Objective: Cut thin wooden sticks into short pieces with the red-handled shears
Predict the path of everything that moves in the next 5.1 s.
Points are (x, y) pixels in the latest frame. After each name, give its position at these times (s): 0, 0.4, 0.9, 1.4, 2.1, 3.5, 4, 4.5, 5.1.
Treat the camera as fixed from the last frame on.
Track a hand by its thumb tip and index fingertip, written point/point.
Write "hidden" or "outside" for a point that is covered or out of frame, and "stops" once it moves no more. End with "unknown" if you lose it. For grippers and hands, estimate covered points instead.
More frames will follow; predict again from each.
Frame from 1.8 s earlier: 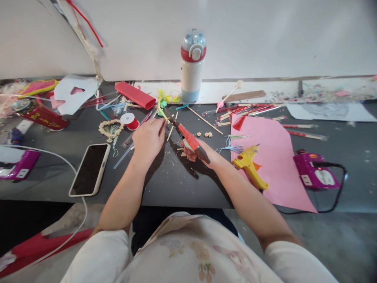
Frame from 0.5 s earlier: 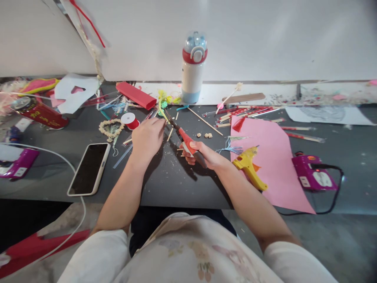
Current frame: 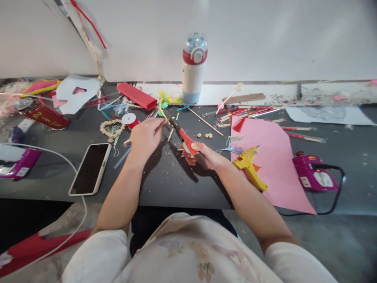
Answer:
red-handled shears: (184, 136) (183, 137) (181, 138) (180, 137) (181, 141) stops
right hand: (189, 144)/(186, 150) (185, 144)/(184, 152) (183, 148)/(183, 153) (181, 149)/(182, 149) (178, 159)/(179, 149) (178, 155)/(180, 154) (178, 157)/(184, 150) stops

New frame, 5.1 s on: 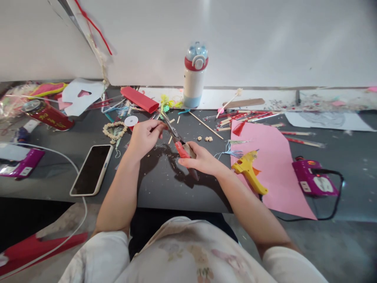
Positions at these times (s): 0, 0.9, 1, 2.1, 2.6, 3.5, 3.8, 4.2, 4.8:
red-handled shears: (179, 144) (179, 143) (179, 143) (179, 145) (180, 144) (180, 143) (181, 141) (191, 132) (183, 135)
left hand: (162, 125)/(165, 132) (164, 127)/(163, 135) (164, 127)/(163, 135) (162, 126)/(160, 138) (166, 127)/(166, 130) (164, 128)/(165, 130) (166, 126)/(167, 124) (187, 133)/(182, 131) (192, 144)/(191, 137)

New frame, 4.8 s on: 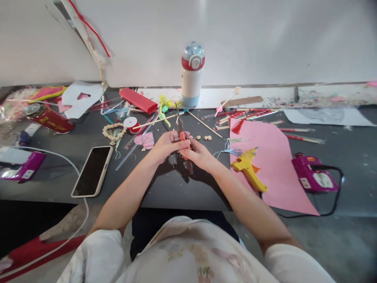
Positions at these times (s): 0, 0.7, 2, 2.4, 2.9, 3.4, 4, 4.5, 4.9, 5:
left hand: (191, 144)/(189, 136) (186, 136)/(181, 134) (162, 126)/(165, 123) (163, 127)/(165, 125) (161, 128)/(165, 128) (164, 127)/(167, 126) (183, 132)/(185, 139) (188, 139)/(186, 134) stops
right hand: (178, 149)/(180, 148) (181, 145)/(184, 150) (187, 136)/(179, 151) (183, 148)/(183, 157) (180, 150)/(182, 158) (180, 147)/(182, 156) (181, 144)/(185, 152) (176, 152)/(181, 149) unknown

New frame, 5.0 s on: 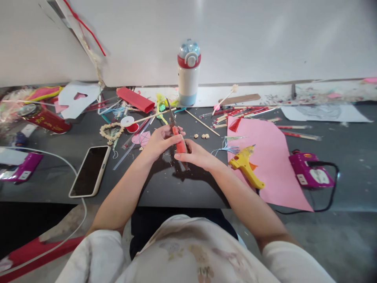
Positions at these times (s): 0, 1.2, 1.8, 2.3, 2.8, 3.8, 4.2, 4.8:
red-handled shears: (177, 136) (176, 136) (176, 139) (175, 142) (175, 140) (173, 143) (172, 142) (179, 137)
thin wooden stick: (154, 116) (154, 116) (159, 116) (157, 120) (155, 121) (157, 124) (157, 124) (160, 117)
left hand: (183, 136)/(182, 130) (186, 142)/(183, 134) (163, 124)/(161, 119) (157, 123)/(160, 121) (157, 123)/(159, 124) (156, 127)/(156, 133) (157, 126)/(155, 134) (160, 122)/(162, 121)
right hand: (173, 156)/(178, 151) (172, 156)/(174, 147) (173, 155)/(180, 153) (175, 159)/(177, 160) (174, 159)/(179, 161) (173, 160)/(179, 165) (172, 160)/(181, 165) (176, 146)/(182, 150)

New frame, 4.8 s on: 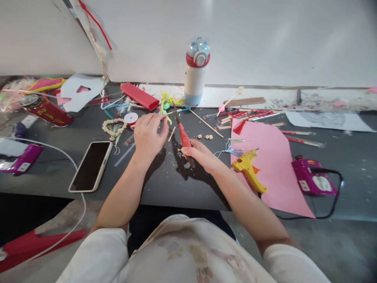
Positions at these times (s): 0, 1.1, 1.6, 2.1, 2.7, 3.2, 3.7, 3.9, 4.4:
red-handled shears: (184, 136) (185, 131) (185, 131) (181, 136) (175, 142) (175, 142) (187, 130) (183, 130) (183, 131)
thin wooden stick: (166, 115) (156, 110) (156, 110) (164, 115) (162, 116) (162, 118) (156, 110) stops
left hand: (165, 120)/(167, 119) (194, 142)/(191, 135) (185, 134)/(182, 128) (162, 120)/(163, 115) (159, 120)/(160, 120) (159, 121)/(161, 120) (181, 127)/(179, 123) (192, 138)/(190, 130) (193, 140)/(187, 134)

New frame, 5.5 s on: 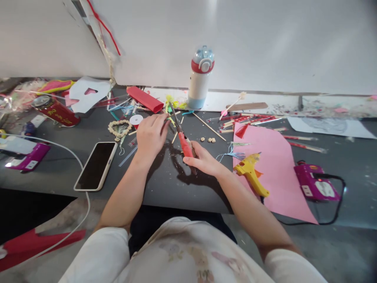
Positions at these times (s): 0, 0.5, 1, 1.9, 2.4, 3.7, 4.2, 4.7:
red-handled shears: (182, 140) (180, 143) (186, 137) (189, 133) (189, 134) hidden (179, 145) hidden
thin wooden stick: (170, 116) (168, 118) (167, 115) (163, 114) (163, 114) (169, 120) (164, 122) (169, 115)
left hand: (169, 122)/(169, 117) (165, 121)/(167, 121) (167, 118)/(168, 120) (194, 136)/(193, 141) (187, 130)/(185, 133) (167, 123)/(168, 129) (169, 121)/(158, 136) (172, 120)/(171, 120)

